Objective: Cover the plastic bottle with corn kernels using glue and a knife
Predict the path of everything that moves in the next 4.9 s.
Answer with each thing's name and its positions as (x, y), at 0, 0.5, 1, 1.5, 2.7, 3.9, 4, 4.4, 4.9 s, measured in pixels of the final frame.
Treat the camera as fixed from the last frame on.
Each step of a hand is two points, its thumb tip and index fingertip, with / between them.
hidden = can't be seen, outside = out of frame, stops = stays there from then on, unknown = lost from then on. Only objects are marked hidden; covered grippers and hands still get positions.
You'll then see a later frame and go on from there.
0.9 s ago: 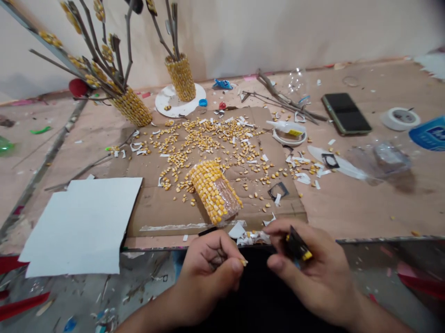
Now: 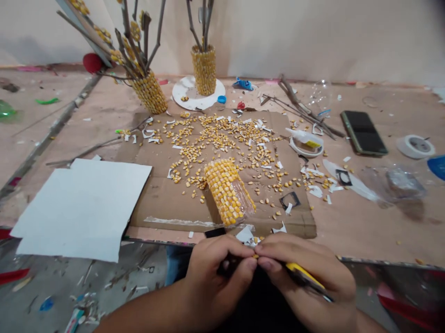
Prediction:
yellow utility knife: (305, 277) (290, 224) (262, 206) (261, 193) (307, 103) (241, 137) (240, 138) (240, 138) (241, 134)
corn kernel: (256, 256) (256, 222) hidden hidden hidden hidden hidden hidden hidden
left hand: (253, 262)/(253, 263) (237, 243)/(227, 223) (227, 221)/(225, 202) (232, 223)/(226, 203) (204, 233)/(204, 210) (171, 127)/(176, 113) (170, 121)/(167, 106) (98, 89)/(101, 77) (166, 167)/(166, 172)
right hand: (263, 259)/(257, 262) (262, 224)/(260, 232) (252, 212)/(251, 220) (243, 204)/(247, 205) (276, 126)/(286, 118) (237, 143)/(241, 148) (237, 144)/(240, 148) (236, 143)/(240, 147) (234, 138)/(241, 144)

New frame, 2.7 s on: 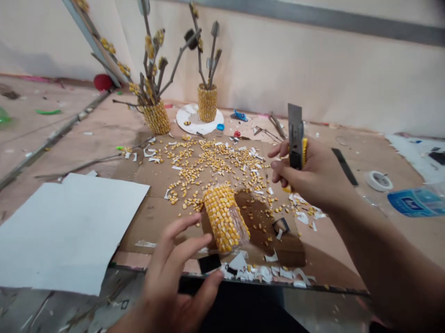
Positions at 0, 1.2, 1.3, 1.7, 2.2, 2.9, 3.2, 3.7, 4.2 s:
yellow utility knife: (297, 148) (239, 162) (238, 163) (239, 163) (240, 161) (249, 161) (250, 166) (246, 166) (239, 173)
left hand: (205, 260)/(208, 238) (179, 152)/(185, 141) (179, 148)/(179, 135) (138, 135)/(142, 126) (168, 187)/(167, 192) (206, 158)/(201, 171) (239, 163)/(231, 163) (223, 158)/(214, 162) (222, 167)/(214, 170)
right hand: (272, 162)/(280, 157) (236, 168)/(238, 172) (236, 168)/(238, 173) (234, 167)/(238, 171) (234, 164)/(240, 169) (233, 164)/(237, 168) (244, 169)/(231, 164) (229, 167)/(245, 174) (223, 174)/(238, 181)

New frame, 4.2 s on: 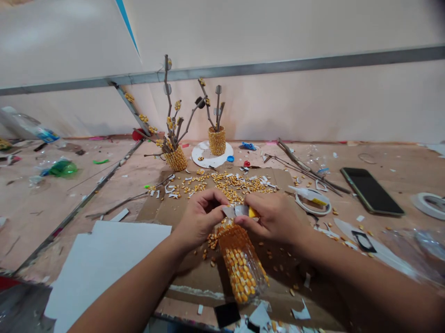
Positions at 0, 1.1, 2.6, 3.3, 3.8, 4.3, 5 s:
yellow utility knife: (250, 212) (257, 218) (255, 228) (265, 198) stops
left hand: (232, 209)/(226, 210) (241, 217)/(232, 216) (233, 255)/(242, 227) (198, 214)/(202, 214) (200, 211)/(202, 214) (207, 214)/(205, 218) (207, 213)/(212, 217)
right hand: (233, 215)/(251, 218) (247, 217)/(235, 215) (248, 249)/(243, 241) (246, 209)/(256, 211) (243, 208)/(265, 212) stops

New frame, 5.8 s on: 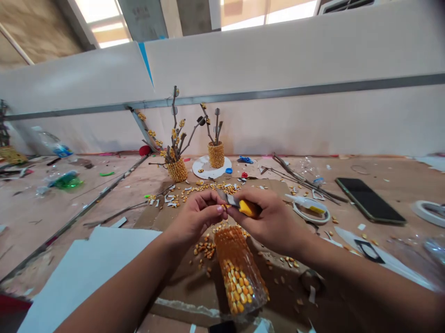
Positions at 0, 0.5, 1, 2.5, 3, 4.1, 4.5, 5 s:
yellow utility knife: (244, 207) (245, 211) (254, 218) (245, 222) (244, 230) (264, 207) (259, 228) (252, 243)
corn kernel: (227, 206) (226, 209) (225, 212) hidden (227, 226) hidden hidden hidden
left hand: (227, 210)/(222, 208) (230, 211)/(227, 214) (222, 210)/(225, 218) (229, 223)/(228, 228) (228, 228)/(225, 243) (235, 224)/(233, 219) (231, 258)/(234, 226) (227, 248)/(234, 226)
right hand: (232, 212)/(233, 215) (236, 213)/(234, 216) (235, 218)/(239, 218) (227, 227)/(247, 227) (228, 246)/(246, 232) (249, 224)/(255, 229) (255, 247)/(267, 246) (253, 261)/(261, 259)

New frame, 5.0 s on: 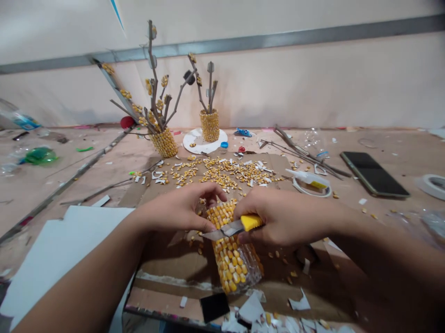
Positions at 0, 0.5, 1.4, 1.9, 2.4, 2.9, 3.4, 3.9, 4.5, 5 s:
yellow utility knife: (245, 223) (242, 220) (261, 190) (257, 176) (246, 183) (245, 197) (244, 199) (265, 163) (257, 196) (253, 232)
left hand: (216, 228)/(226, 204) (222, 232)/(225, 206) (210, 202)/(213, 189) (215, 185)/(214, 186) (226, 194)/(226, 200) (221, 195)/(220, 201) (225, 200)/(224, 206) (223, 201)/(221, 212) (227, 210)/(224, 197) (216, 240)/(218, 211)
right hand: (246, 241)/(255, 239) (244, 240)/(248, 237) (270, 205)/(273, 202) (253, 191)/(260, 191) (223, 192)/(239, 195) (225, 219)/(250, 201) (221, 216)/(247, 202) (240, 169)/(256, 178) (237, 211)/(239, 214) (250, 248)/(263, 254)

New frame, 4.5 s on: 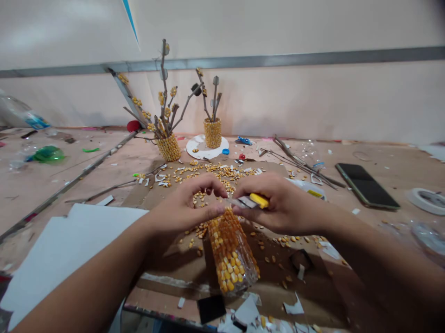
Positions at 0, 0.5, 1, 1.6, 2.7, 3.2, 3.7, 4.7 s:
yellow utility knife: (256, 200) (251, 234) (248, 236) (244, 240) (267, 186) (258, 186) (257, 186) (248, 192)
left hand: (229, 212)/(225, 201) (216, 241)/(219, 214) (216, 241)/(214, 217) (217, 239)/(213, 217) (211, 224)/(216, 208) (216, 188)/(205, 196) (217, 185)/(209, 195) (218, 192)/(219, 194)
right hand: (238, 214)/(240, 216) (248, 249)/(260, 255) (238, 254)/(241, 255) (251, 246)/(241, 253) (270, 196)/(269, 198) (262, 194)/(260, 196) (261, 194)/(261, 196) (226, 202)/(251, 197)

